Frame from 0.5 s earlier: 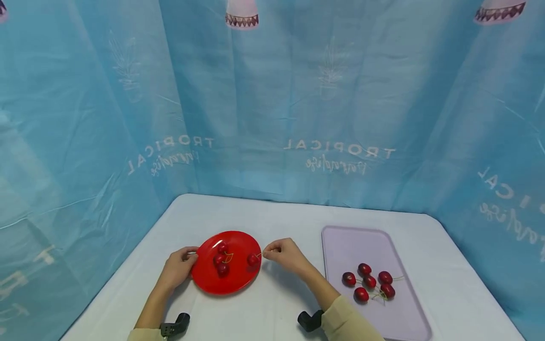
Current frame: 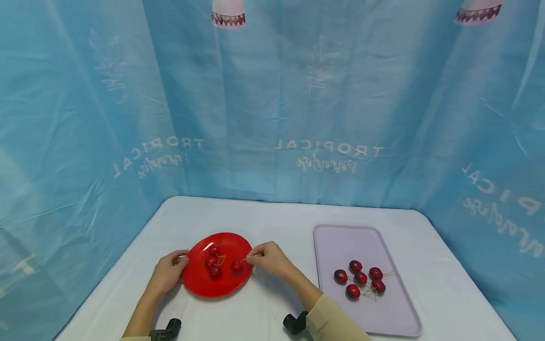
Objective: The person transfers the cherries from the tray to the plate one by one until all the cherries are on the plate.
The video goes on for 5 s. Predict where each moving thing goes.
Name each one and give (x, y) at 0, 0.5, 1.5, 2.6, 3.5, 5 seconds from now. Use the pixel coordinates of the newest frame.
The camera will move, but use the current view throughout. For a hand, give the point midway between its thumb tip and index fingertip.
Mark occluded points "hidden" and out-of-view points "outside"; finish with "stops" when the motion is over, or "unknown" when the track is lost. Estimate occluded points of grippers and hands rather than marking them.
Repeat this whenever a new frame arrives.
red cherry with stem: (238, 267) (232, 270) (225, 273) stops
right hand: (248, 261) (242, 264) (243, 267) (275, 256) (296, 251) (334, 245)

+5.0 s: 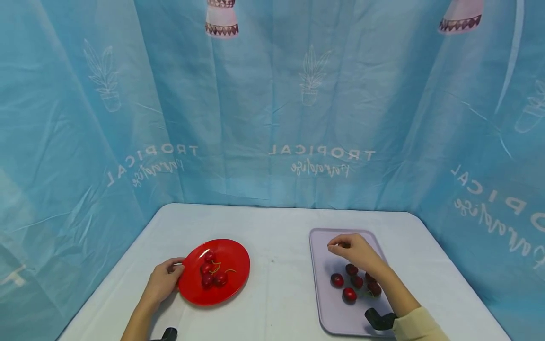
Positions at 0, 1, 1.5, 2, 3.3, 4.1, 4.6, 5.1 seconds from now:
red cherry with stem: (370, 278) (370, 278) (370, 278) (370, 278) (370, 275) (364, 267) (361, 263) (353, 261)
right hand: (330, 248) (361, 247) (377, 257) (385, 265) (390, 276) (386, 268) (381, 264) (371, 260)

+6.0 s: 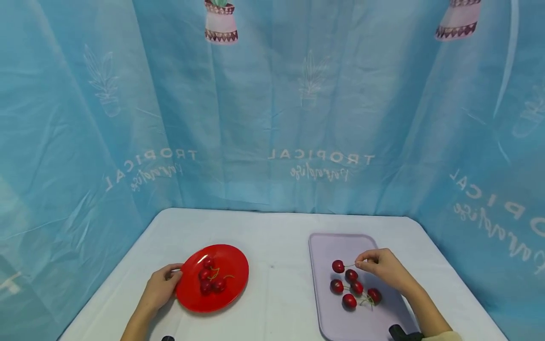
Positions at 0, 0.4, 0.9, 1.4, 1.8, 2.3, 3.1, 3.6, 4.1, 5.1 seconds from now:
red cherry with stem: (338, 266) (331, 261) (323, 260) (313, 260) (307, 257) (292, 260) (276, 265) (263, 272) (253, 270) (231, 281)
right hand: (358, 264) (351, 261) (342, 260) (332, 258) (325, 256) (311, 257) (294, 260) (281, 265) (271, 264) (248, 271)

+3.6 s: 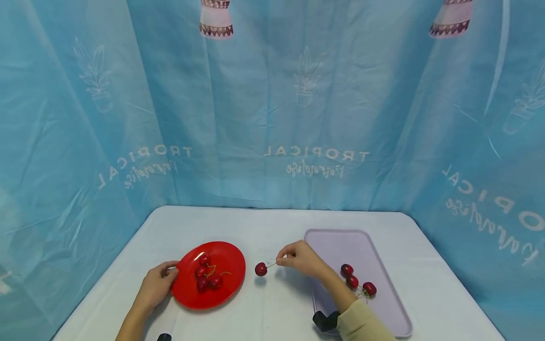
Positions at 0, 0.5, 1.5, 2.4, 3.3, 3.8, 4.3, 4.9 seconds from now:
red cherry with stem: (261, 269) (251, 267) (228, 278) (224, 282) stops
right hand: (278, 262) (268, 261) (246, 268) (241, 275) (257, 266) (262, 265) (271, 266) (281, 266)

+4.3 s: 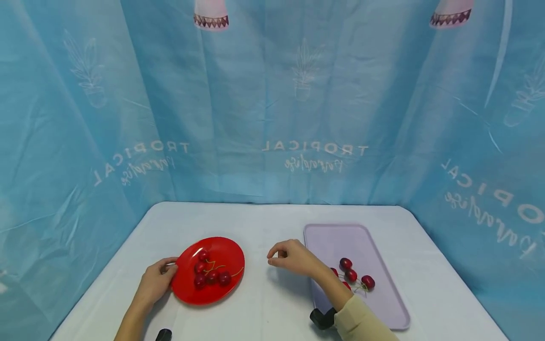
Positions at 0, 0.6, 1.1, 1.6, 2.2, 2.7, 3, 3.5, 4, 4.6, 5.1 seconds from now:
right hand: (270, 261) (280, 262) (287, 261) (300, 259) (316, 261) (327, 263) (335, 265) (347, 269) (358, 274) (363, 287) (365, 287)

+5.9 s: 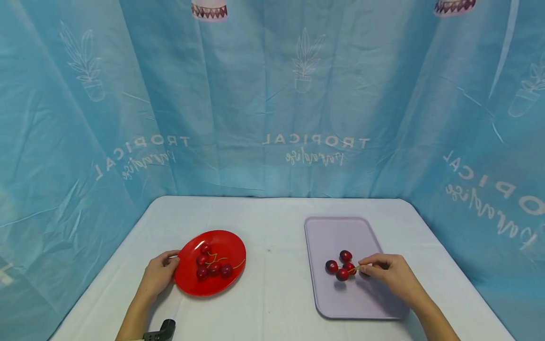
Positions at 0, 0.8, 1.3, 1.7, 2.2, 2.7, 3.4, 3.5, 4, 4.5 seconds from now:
pair of red cherries: (346, 272) (335, 273) (330, 272) (325, 267) (318, 262) (308, 256) (291, 252) (288, 253) (274, 249) (264, 247)
dark red cherry with stem: (364, 272) (361, 278) (364, 308) (364, 308) (364, 308) (364, 308) (364, 308) (364, 308) hidden hidden
right hand: (362, 269) (351, 267) (345, 264) (339, 259) (333, 255) (322, 250) (303, 247) (300, 247) (285, 244) (276, 241)

